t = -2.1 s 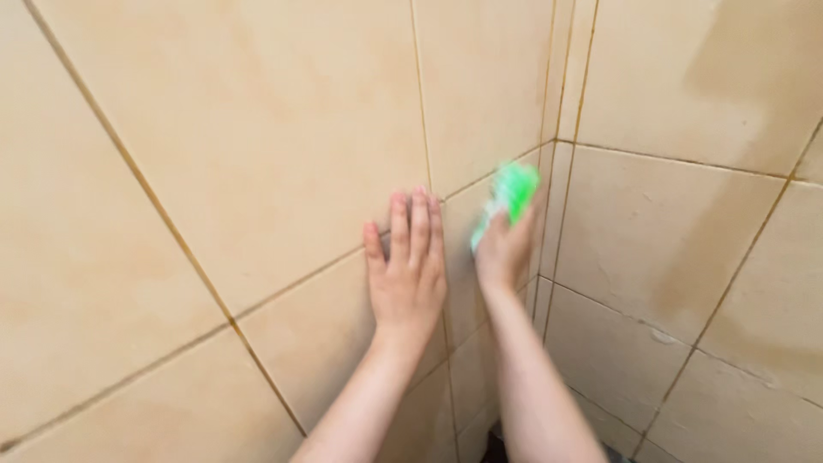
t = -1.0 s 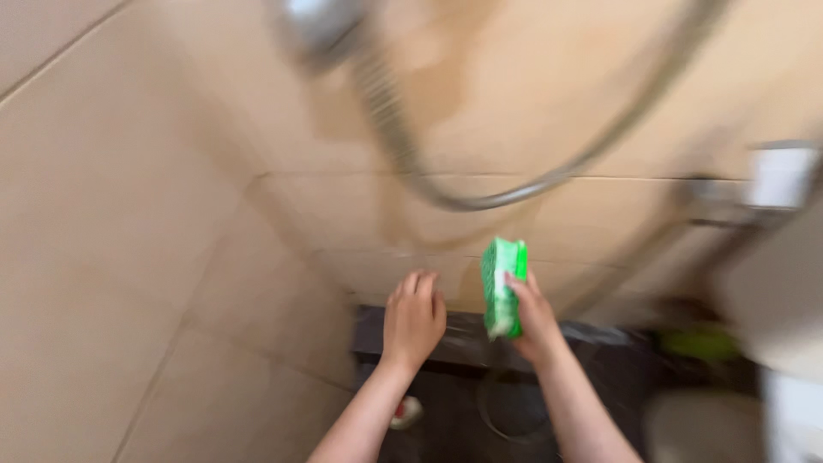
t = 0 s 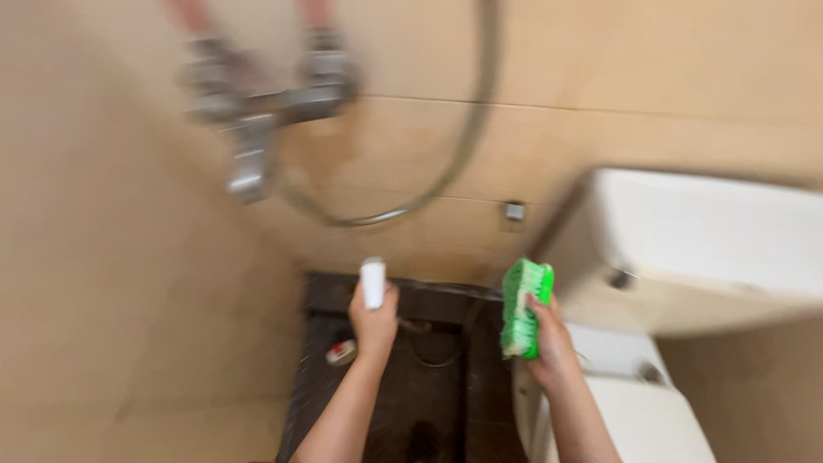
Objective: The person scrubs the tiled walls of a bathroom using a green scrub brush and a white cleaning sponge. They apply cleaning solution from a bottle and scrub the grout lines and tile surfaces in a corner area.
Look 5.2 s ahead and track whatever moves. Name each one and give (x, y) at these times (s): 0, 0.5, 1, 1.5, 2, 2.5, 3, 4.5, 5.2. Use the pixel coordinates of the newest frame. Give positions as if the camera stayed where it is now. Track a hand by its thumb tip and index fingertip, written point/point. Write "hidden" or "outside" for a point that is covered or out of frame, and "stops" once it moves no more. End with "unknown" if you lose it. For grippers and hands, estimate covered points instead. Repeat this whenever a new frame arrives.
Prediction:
green scrub brush: (526, 306) (376, 389) outside outside outside outside outside outside outside
white handheld bidet sprayer: (373, 283) outside outside outside outside outside outside outside outside
left hand: (390, 287)/(385, 283) outside outside outside outside outside outside outside outside
right hand: (530, 298)/(529, 281) (368, 383)/(366, 351) outside/(276, 446) outside/(341, 418) outside/(314, 443) outside/(346, 425) outside/(334, 448) outside outside

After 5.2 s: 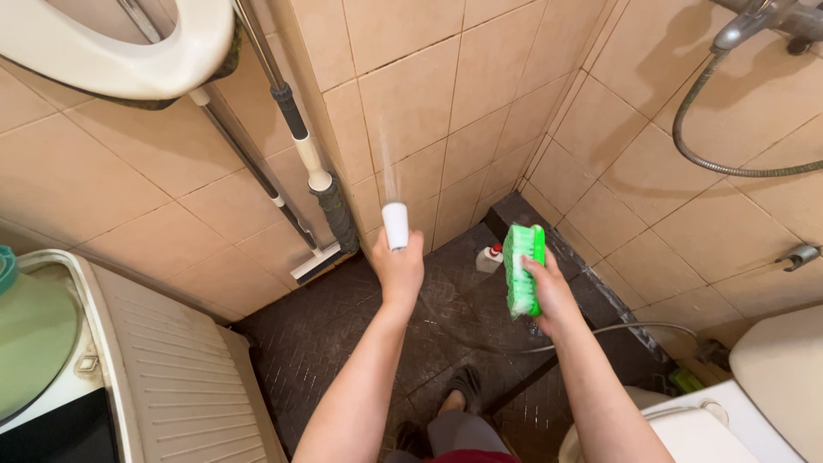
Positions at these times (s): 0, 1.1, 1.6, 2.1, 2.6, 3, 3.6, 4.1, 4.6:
green scrub brush: (525, 269) (537, 262) (625, 233) (642, 221) (644, 203) (699, 272) (804, 337) (807, 340) (797, 314)
white handheld bidet sprayer: (396, 225) (435, 241) (572, 106) (554, 133) (573, 89) (639, 224) outside outside outside
left hand: (414, 233)/(406, 239) (449, 251)/(442, 253) (583, 122)/(570, 122) (565, 146)/(552, 149) (582, 105)/(571, 110) (641, 243)/(635, 234) outside outside (787, 261)/(794, 235)
right hand: (524, 260)/(531, 240) (538, 251)/(542, 234) (632, 220)/(637, 207) (648, 207)/(655, 199) (651, 188)/(661, 185) (709, 260)/(718, 260) outside outside/(821, 339) (815, 302)/(808, 304)

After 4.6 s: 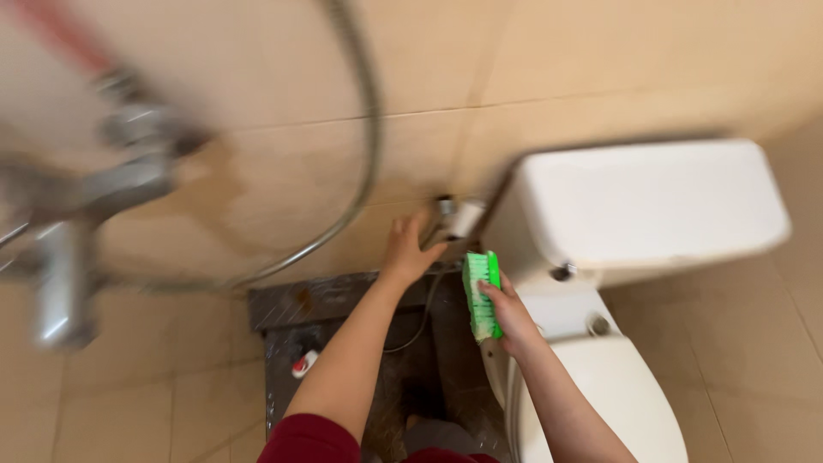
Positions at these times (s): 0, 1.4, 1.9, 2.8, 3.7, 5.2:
green scrub brush: (484, 295) (97, 314) (131, 234) (109, 184) (158, 226) (116, 265)
left hand: (441, 247)/(425, 217) (42, 382)/outside (34, 411)/(17, 354) (97, 363)/(55, 340) (93, 357)/(52, 332) (76, 379)/(61, 355)
right hand: (481, 283)/(483, 264) (99, 312)/(111, 265) (119, 242)/(143, 199) (128, 229)/(118, 191) (158, 244)/(154, 203) (120, 292)/(136, 253)

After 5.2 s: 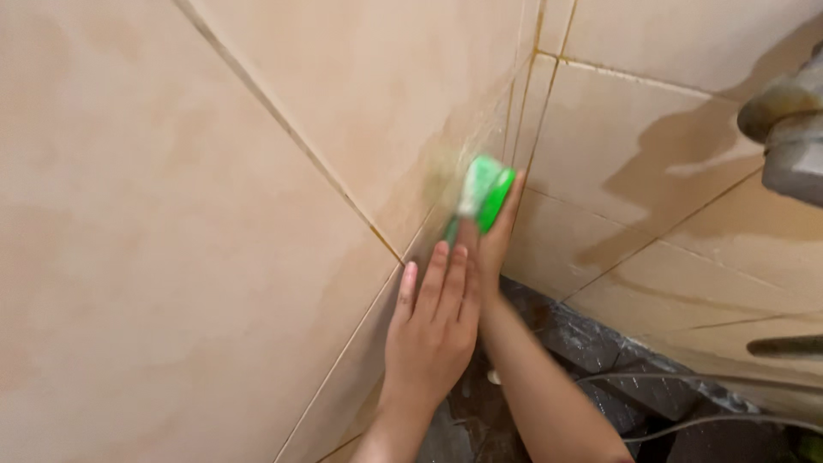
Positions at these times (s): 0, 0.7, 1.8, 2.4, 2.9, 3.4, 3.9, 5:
green scrub brush: (484, 197) (440, 206) (471, 192) (459, 270) (502, 206) (447, 299) (464, 239) (337, 324)
left hand: (463, 302)/(464, 266) (389, 309)/(387, 265) (388, 323)/(379, 285) (418, 345)/(420, 310) (415, 342)/(415, 306) (414, 339)/(415, 301) (403, 367)/(410, 330) outside/(229, 431)
right hand: (468, 224)/(508, 196) (441, 201)/(490, 167) (455, 198)/(503, 171) (470, 243)/(508, 223) (490, 218)/(516, 207) (450, 275)/(477, 254) (450, 253)/(489, 232) (330, 319)/(362, 294)

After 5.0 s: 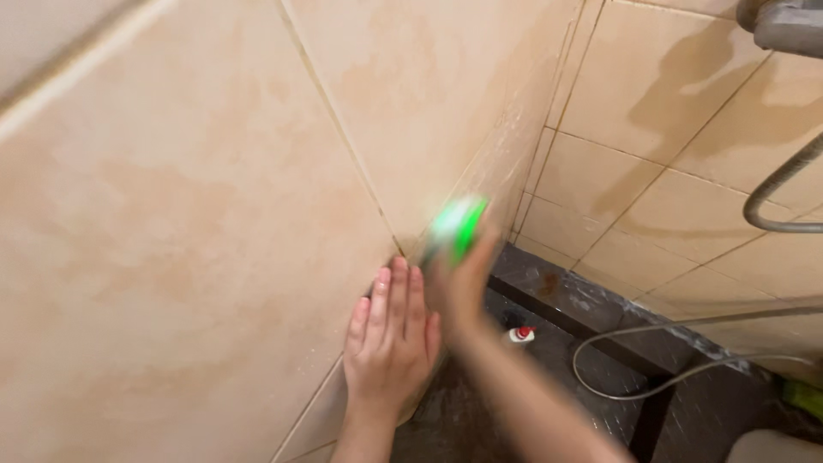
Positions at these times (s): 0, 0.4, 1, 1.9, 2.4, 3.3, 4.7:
green scrub brush: (455, 229) (474, 204) (446, 267) (501, 179) (498, 243) (428, 354) (449, 256)
left hand: (433, 314)/(411, 270) (430, 312)/(411, 268) (444, 320)/(417, 267) (449, 321)/(421, 274) (431, 365)/(423, 341) (388, 425)/(378, 397) (370, 438)/(354, 419)
right hand: (448, 227)/(480, 201) (457, 218)/(479, 185) (482, 181)/(529, 146) (489, 193)/(527, 162) (479, 252)/(513, 231) (428, 327)/(466, 297) (433, 281)/(483, 250)

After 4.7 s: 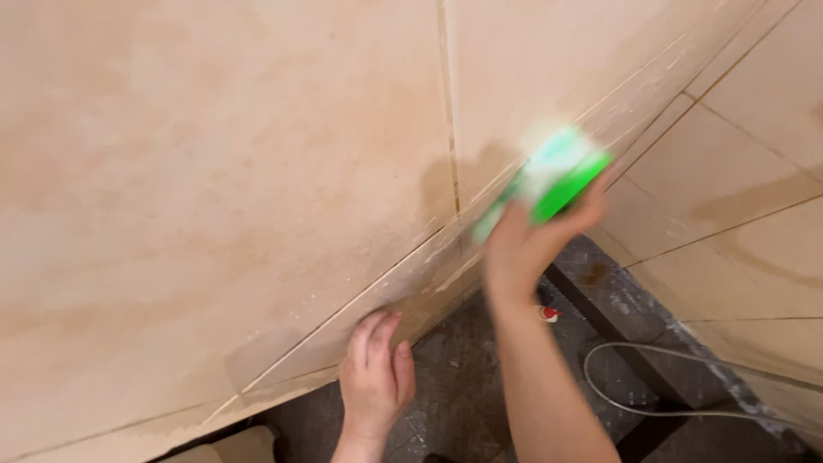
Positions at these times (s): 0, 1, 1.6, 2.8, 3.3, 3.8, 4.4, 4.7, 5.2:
green scrub brush: (550, 180) (531, 203) (599, 201) (551, 165) (515, 219) (576, 187) (539, 215) (460, 303) (466, 255)
left hand: (402, 337)/(394, 313) (376, 358)/(366, 332) (433, 382)/(416, 355) (340, 325)/(108, 391) (352, 271)/(149, 368) (344, 280)/(144, 379) (329, 305)/(114, 385) (343, 313)/(128, 359) (160, 301)/outside
right hand: (521, 204)/(596, 184) (511, 215)/(553, 188) (650, 169)/(599, 158) (552, 143)/(641, 137) (512, 213)/(611, 190) (571, 170)/(687, 147) (543, 183)/(658, 152) (441, 291)/(559, 232) (465, 223)/(598, 186)

